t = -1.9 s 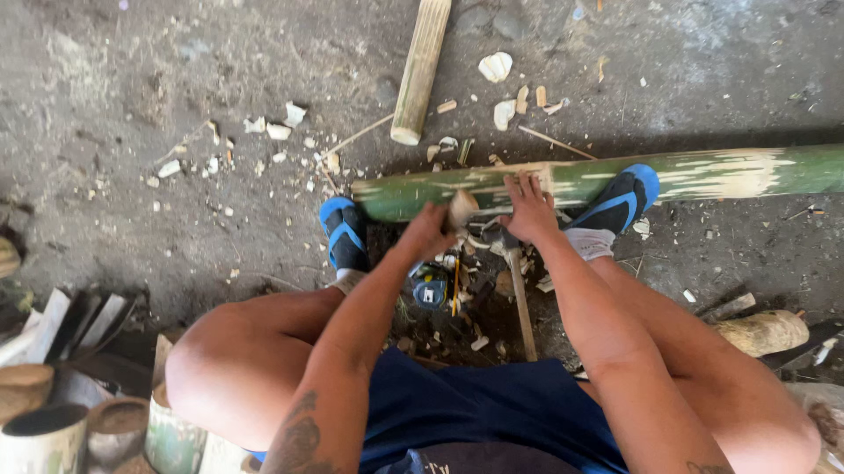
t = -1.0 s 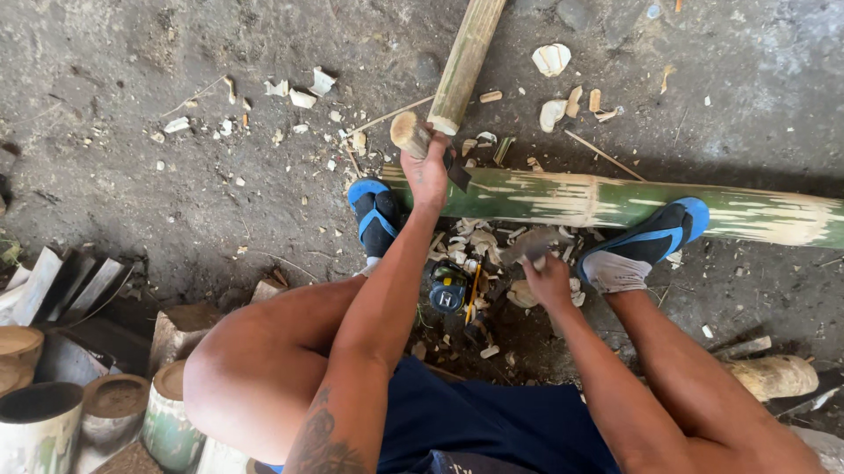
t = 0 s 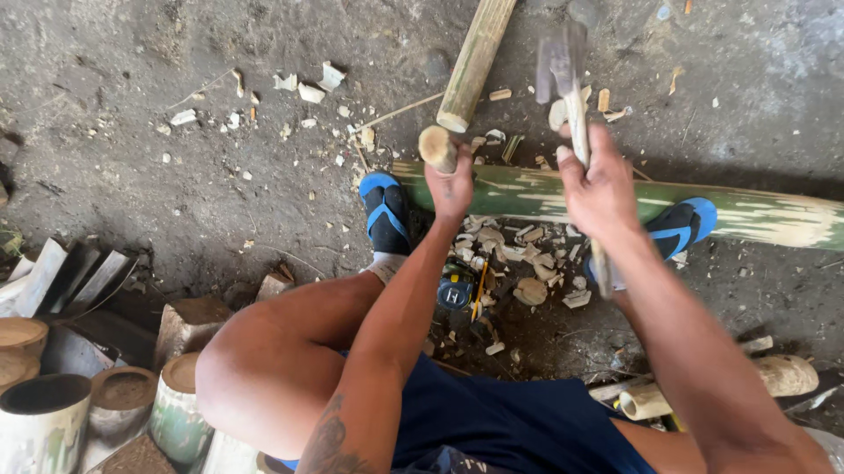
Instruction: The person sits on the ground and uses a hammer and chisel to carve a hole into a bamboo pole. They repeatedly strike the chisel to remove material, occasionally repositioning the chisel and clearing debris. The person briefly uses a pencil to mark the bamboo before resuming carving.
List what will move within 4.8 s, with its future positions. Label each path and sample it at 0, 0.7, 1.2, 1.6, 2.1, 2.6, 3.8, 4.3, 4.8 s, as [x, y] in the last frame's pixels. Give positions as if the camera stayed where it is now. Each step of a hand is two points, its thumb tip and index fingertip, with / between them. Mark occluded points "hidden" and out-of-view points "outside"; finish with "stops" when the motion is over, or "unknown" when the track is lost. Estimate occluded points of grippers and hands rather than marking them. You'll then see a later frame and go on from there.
wooden-handled chisel: [442, 155] [419, 155] [417, 166] [409, 152] hidden hidden [427, 150] [407, 205] [405, 190]
claw hammer: [580, 145] [357, 72] [426, 156] [318, 118] [300, 65] [199, 37] [596, 199] [532, 230] [361, 74]
left hand: [466, 144]/[463, 141] [449, 146]/[453, 140] [443, 152]/[440, 143] [443, 149]/[442, 135] [448, 143]/[440, 136] [458, 142]/[454, 134] [436, 135]/[435, 136] [408, 190]/[402, 184] [414, 176]/[409, 172]
right hand: [562, 152]/[566, 129] [453, 125]/[448, 101] [478, 170]/[466, 147] [392, 124]/[390, 117] [384, 99]/[386, 72] [363, 87]/[365, 80] [594, 213]/[604, 197] [521, 221]/[536, 206] [420, 107]/[410, 47]

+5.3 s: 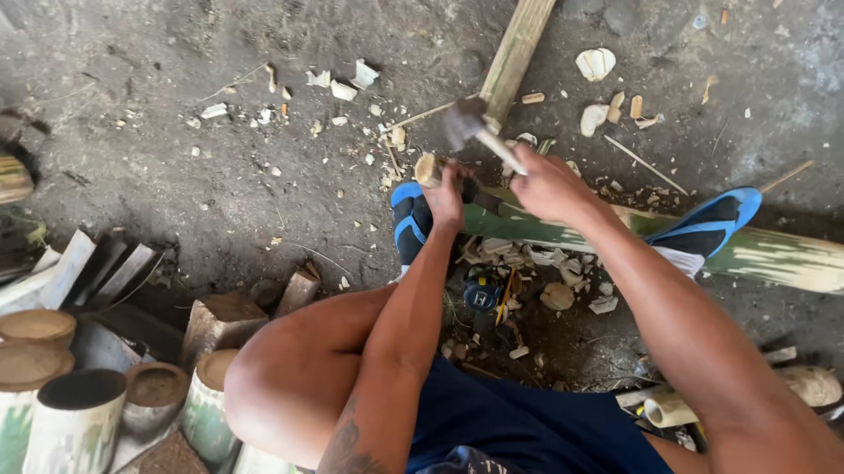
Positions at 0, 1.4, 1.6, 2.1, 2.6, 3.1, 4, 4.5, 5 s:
wooden-handled chisel: [443, 176] [483, 133] [463, 129] [588, 154] [593, 160] [602, 172] [624, 192] [622, 189] [615, 192]
claw hammer: [501, 150] [569, 218] [572, 222] [575, 230] [660, 217] [714, 229] outside outside outside
left hand: [454, 161]/[452, 163] [498, 112]/[473, 99] [479, 110]/[446, 103] [614, 163]/[613, 137] [606, 186]/[616, 155] [607, 195]/[625, 168] [617, 216]/[631, 177] [615, 214]/[628, 178] [611, 216]/[621, 184]
right hand: [522, 183]/[519, 169] [569, 199]/[569, 198] [567, 197]/[566, 197] [577, 200]/[572, 196] [639, 224]/[652, 215] [688, 236]/[692, 227] [807, 260]/[817, 249] outside/[837, 243] [824, 240]/[815, 236]

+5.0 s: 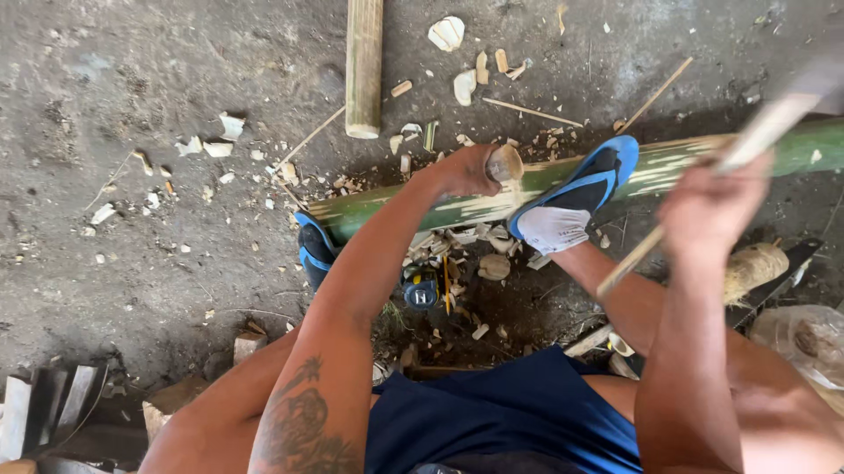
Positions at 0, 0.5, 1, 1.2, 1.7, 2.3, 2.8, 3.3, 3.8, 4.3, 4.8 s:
wooden-handled chisel: [498, 166] [502, 162] [452, 180] [397, 135] [341, 168] [376, 154] [347, 177] [335, 181] [341, 180] [340, 173] [361, 152]
claw hammer: [728, 161] [577, 197] [531, 216] [524, 220] [511, 227] [504, 215] [350, 149] [273, 164] [153, 108] [236, 130] [415, 154]
left hand: [500, 193]/[503, 155] [500, 189]/[505, 148] [471, 199]/[471, 164] [419, 110]/[396, 97] [346, 147]/[326, 139] [396, 151]/[372, 127] [370, 177]/[341, 163] [367, 178]/[354, 167] [365, 166]/[356, 153] [370, 164]/[361, 153] [378, 145]/[375, 134]
right hand: [692, 159]/[684, 157] [551, 210]/[557, 200] [523, 215]/[524, 208] [517, 225]/[517, 221] [501, 227]/[500, 222] [497, 221]/[496, 215] [386, 170]/[389, 154] [309, 174]/[304, 159] [231, 143]/[193, 88] [317, 162]/[301, 120] [437, 186]/[438, 173]

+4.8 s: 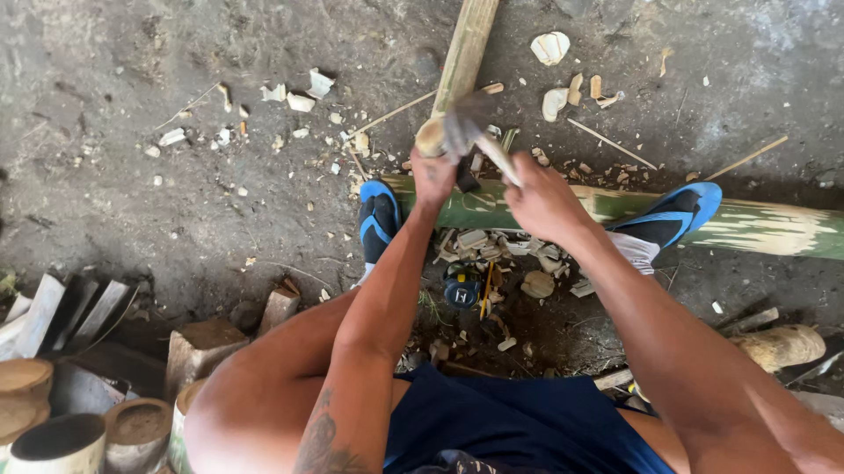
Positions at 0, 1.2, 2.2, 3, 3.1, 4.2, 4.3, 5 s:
wooden-handled chisel: [438, 146] [519, 142] [552, 178] [507, 187] [514, 147] [409, 186] [407, 188] [412, 205]
claw hammer: [498, 158] [618, 246] [587, 237] [585, 236] [589, 235] [530, 191] [480, 155] [403, 212]
left hand: [457, 142]/[456, 132] [541, 147]/[530, 121] [554, 203]/[566, 154] [523, 202]/[515, 165] [540, 161]/[516, 126] [432, 177]/[426, 174] [434, 182]/[425, 176] [440, 188]/[425, 178]
right hand: [514, 193]/[516, 181] [602, 252]/[605, 247] [583, 239]/[595, 226] [576, 241]/[581, 232] [579, 244]/[582, 236] [534, 211]/[535, 191] [508, 199]/[504, 168] [440, 211]/[433, 195]

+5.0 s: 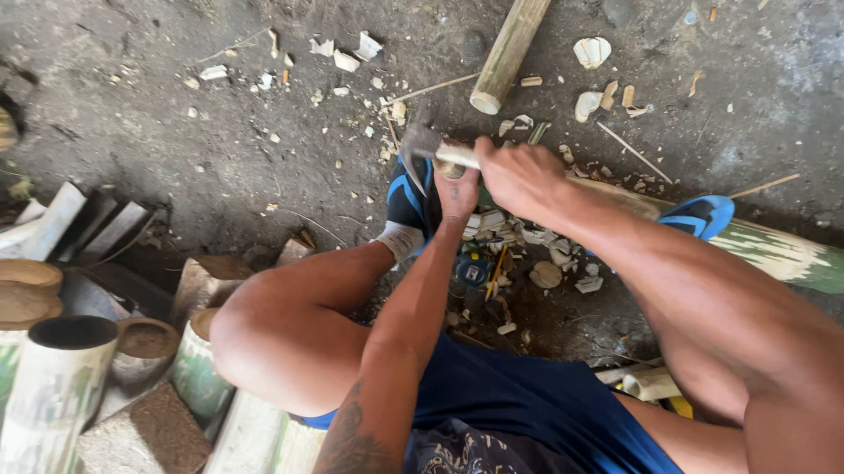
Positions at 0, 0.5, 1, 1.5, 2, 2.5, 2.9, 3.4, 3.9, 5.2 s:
wooden-handled chisel: [450, 169] [446, 172] [445, 171] [486, 133] [491, 125] [579, 143] [590, 178] [599, 189] [592, 188] [518, 113]
claw hammer: [459, 155] [458, 160] [467, 155] [587, 220] [589, 233] [626, 250] [652, 240] [626, 259] [617, 241] [591, 232]
left hand: [480, 155]/[466, 145] [473, 163]/[460, 150] [473, 159]/[465, 149] [502, 120]/[495, 118] [520, 118]/[480, 101] [591, 160]/[594, 133] [582, 204]/[609, 177] [586, 213]/[618, 164] [586, 217]/[619, 176] [542, 93]/[525, 61]
right hand: [495, 159]/[490, 144] [481, 161]/[482, 145] [502, 158]/[495, 144] [582, 226]/[585, 222] [585, 240]/[586, 234] [615, 256]/[617, 251] [629, 248]/[643, 240] [630, 247]/[636, 239] [623, 242]/[630, 234] [584, 239]/[589, 232]

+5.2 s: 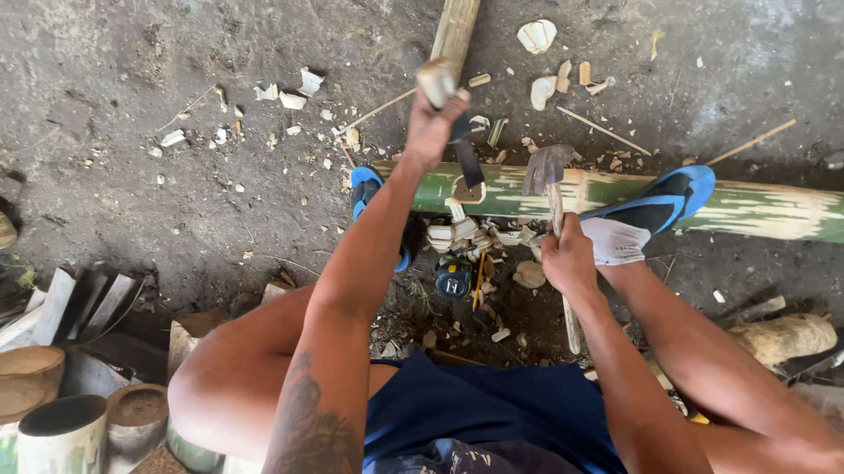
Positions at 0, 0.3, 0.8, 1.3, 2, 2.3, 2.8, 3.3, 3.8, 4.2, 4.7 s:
wooden-handled chisel: [452, 121] [480, 110] [477, 106] [481, 109] [476, 137] [494, 137] [507, 118] [487, 112] [486, 111] [485, 110] [464, 139]
claw hammer: [558, 226] [575, 188] [583, 94] [590, 82] [523, 140] [558, 121] [559, 172] [565, 162] [542, 114] [611, 82] [505, 155]
left hand: [468, 98]/[448, 67] [502, 107]/[494, 77] [495, 110]/[486, 80] [494, 123]/[491, 86] [498, 143]/[497, 127] [500, 155]/[505, 132] [522, 145]/[515, 94] [506, 115]/[502, 79] [497, 122]/[499, 77] [493, 124]/[494, 88] [499, 152]/[503, 129]
right hand: [551, 235]/[556, 226] [566, 202]/[568, 197] [583, 113]/[582, 95] [591, 111]/[595, 89] [539, 147]/[550, 126] [551, 156]/[564, 139] [553, 186]/[557, 174] [560, 174]/[561, 166] [549, 134]/[554, 112] [573, 81]/[584, 55] [517, 184]/[532, 154]

